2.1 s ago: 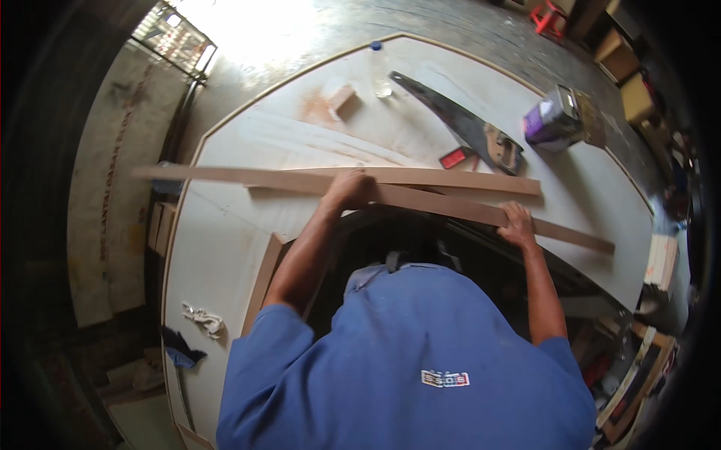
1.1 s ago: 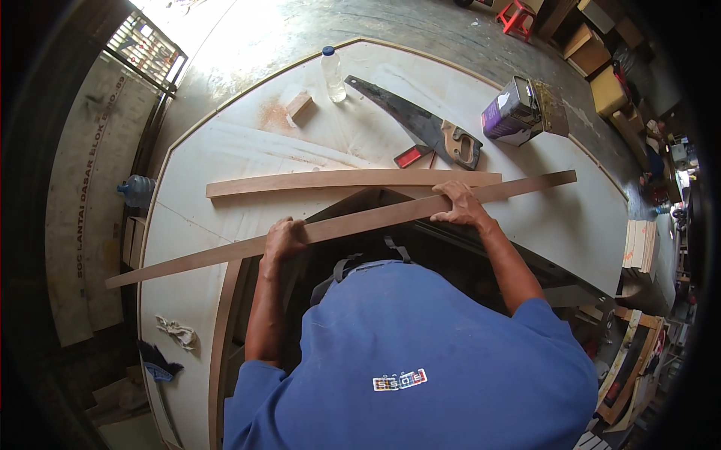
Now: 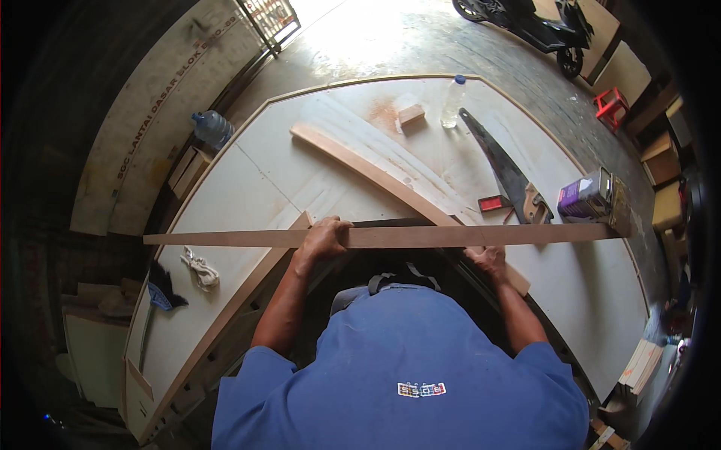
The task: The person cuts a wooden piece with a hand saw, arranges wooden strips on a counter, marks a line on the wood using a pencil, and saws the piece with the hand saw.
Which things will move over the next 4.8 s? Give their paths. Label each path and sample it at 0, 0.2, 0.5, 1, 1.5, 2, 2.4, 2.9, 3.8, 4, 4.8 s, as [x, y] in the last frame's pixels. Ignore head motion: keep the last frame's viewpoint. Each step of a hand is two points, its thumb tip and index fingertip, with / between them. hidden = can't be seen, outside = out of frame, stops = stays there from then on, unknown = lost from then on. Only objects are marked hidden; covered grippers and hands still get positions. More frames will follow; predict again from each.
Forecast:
long wooden strip: [366, 237] [369, 231] [361, 221] [348, 208] [371, 208] [375, 210] [364, 210] [372, 235] [390, 241] [393, 241] [387, 235]
shorter wooden strip: [397, 188] [388, 176] [371, 172] [372, 153] [382, 173] stops
left hand: [343, 249]/[350, 228] [346, 242]/[354, 223] [338, 226]/[347, 213] [338, 215]/[349, 205] [339, 206]/[349, 196] [337, 205]/[341, 199] [346, 214]/[355, 203] [357, 239]/[362, 230] [347, 244]/[352, 228] [347, 243]/[352, 226] [332, 238]/[336, 224]
right hand: [465, 249]/[475, 236] [433, 238]/[446, 231] [412, 231]/[424, 227] [396, 242]/[409, 231] [463, 275]/[475, 263] [485, 271]/[498, 245] [500, 272]/[507, 251] [512, 279]/[518, 259] [507, 262]/[510, 240] [507, 261]/[510, 239] [492, 252]/[496, 229]

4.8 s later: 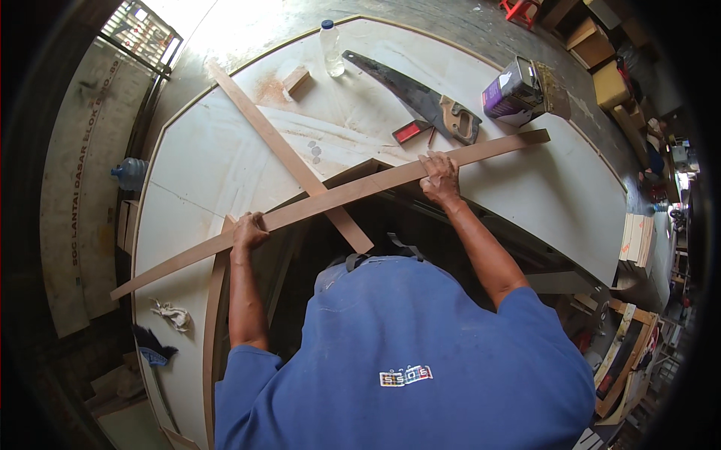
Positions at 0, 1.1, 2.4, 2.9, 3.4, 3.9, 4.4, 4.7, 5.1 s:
hand saw: [420, 98] [425, 88] [432, 80] stops
try square with red handle: [411, 130] [411, 130] [411, 130] [407, 123] [405, 119] [465, 164] [406, 210] [371, 191] [371, 187]
red pencil: [431, 137] [431, 137] [436, 129] [423, 113] [423, 107] [497, 158] [465, 241] [442, 276] [444, 291]
left hand: [264, 231]/[263, 216] [330, 326]/[326, 335] [346, 223]/[347, 229] [337, 213]/[337, 219] [327, 238]/[321, 242] [429, 207]/[418, 166] [400, 220]/[397, 212] [359, 194]/[349, 190] [358, 189]/[349, 184]
right hand: [426, 180]/[422, 155] [466, 109]/[483, 111] [432, 125]/[431, 128] [417, 120]/[435, 118] [408, 119]/[414, 122] [458, 166]/[470, 176] [439, 236]/[433, 249] [422, 270]/[420, 280] [428, 286]/[425, 296]

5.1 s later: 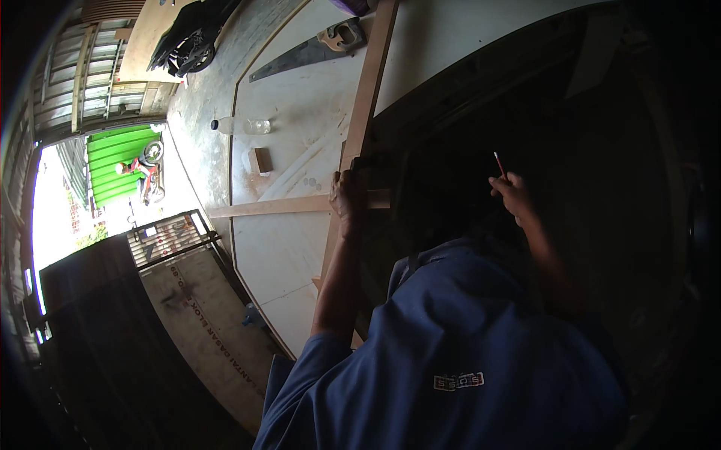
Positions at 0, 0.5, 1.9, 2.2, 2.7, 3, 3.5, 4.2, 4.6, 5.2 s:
red pencil: [501, 169] [500, 162] [480, 165] [470, 162] [465, 161] [461, 162] [416, 153] [385, 152] stops
right hand: [491, 178]/[498, 188] [491, 172]/[497, 182] [472, 176]/[480, 182] [464, 173]/[473, 181] [460, 174]/[469, 183] [456, 174]/[466, 183] [415, 148]/[419, 165] [381, 147]/[374, 148] stops

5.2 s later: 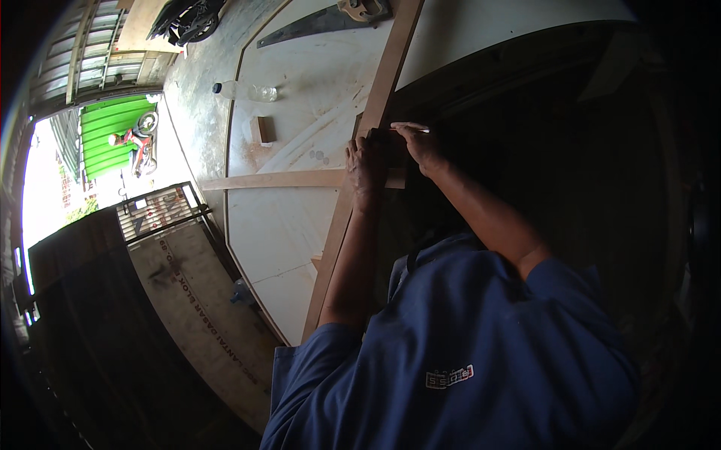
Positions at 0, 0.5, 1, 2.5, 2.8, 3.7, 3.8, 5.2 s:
hand saw: [327, 20] [327, 20] [327, 20] [327, 20] [327, 20] [327, 20] [327, 20] outside
try square with red handle: [376, 134] [376, 135] [377, 133] outside outside outside stops
red pencil: [408, 128] [405, 130] [404, 129] outside outside outside stops
left hand: [383, 147]/[368, 144] [381, 147]/[368, 145] [380, 147]/[369, 144] [569, 54]/[551, 55] [484, 155]/[479, 168] [486, 208]/[494, 214] [474, 206]/[480, 212] [455, 188]/[448, 198]
right hand: [398, 126]/[389, 124] [396, 126]/[388, 125] [395, 125]/[387, 124] outside outside outside [388, 4]/outside outside

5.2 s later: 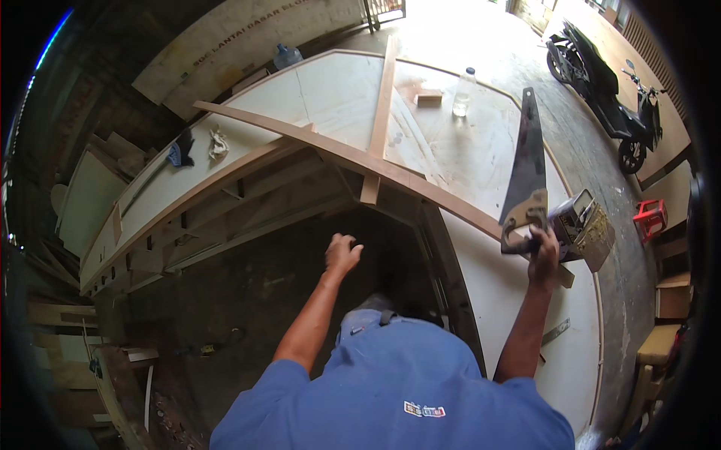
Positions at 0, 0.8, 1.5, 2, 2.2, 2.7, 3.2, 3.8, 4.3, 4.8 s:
hand saw: [526, 180] [511, 244] [435, 224] [431, 227] [425, 214] [404, 211] [398, 207] stops
left hand: [362, 247]/[354, 241] [383, 174]/[389, 159] [369, 164]/[376, 150] [363, 158]/[370, 143] [371, 160]/[372, 144] [397, 159]/[380, 143] stops
right hand: [537, 229]/[537, 223] [489, 340]/[505, 320] [441, 339]/[455, 323] [441, 343]/[459, 331] [426, 321]/[447, 312] [403, 271]/[423, 254] [398, 265]/[415, 245] [397, 263]/[415, 243] [399, 272]/[417, 251] [397, 266]/[415, 247]

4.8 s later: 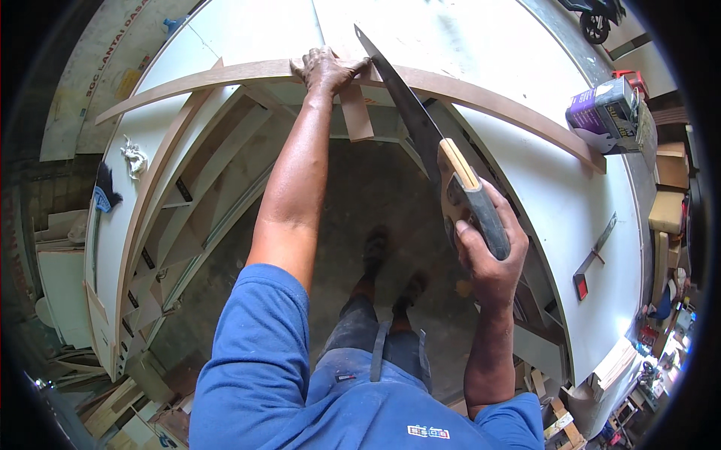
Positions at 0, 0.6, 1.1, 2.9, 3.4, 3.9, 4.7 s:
hand saw: [420, 129] [421, 133] [414, 119] [404, 99] [398, 74] [400, 103] [395, 97]
left hand: [369, 63]/[330, 56] [369, 63]/[331, 55] [368, 62]/[327, 52] [323, 58]/[304, 81] [325, 60]/[305, 78] [318, 60]/[299, 80] [316, 64]/[299, 83]
right hand: [468, 233]/[478, 189] [472, 231]/[480, 189] [462, 218]/[469, 177] [439, 199]/[449, 157] [437, 158]/[440, 125] [444, 196]/[448, 155] [435, 186]/[440, 147]

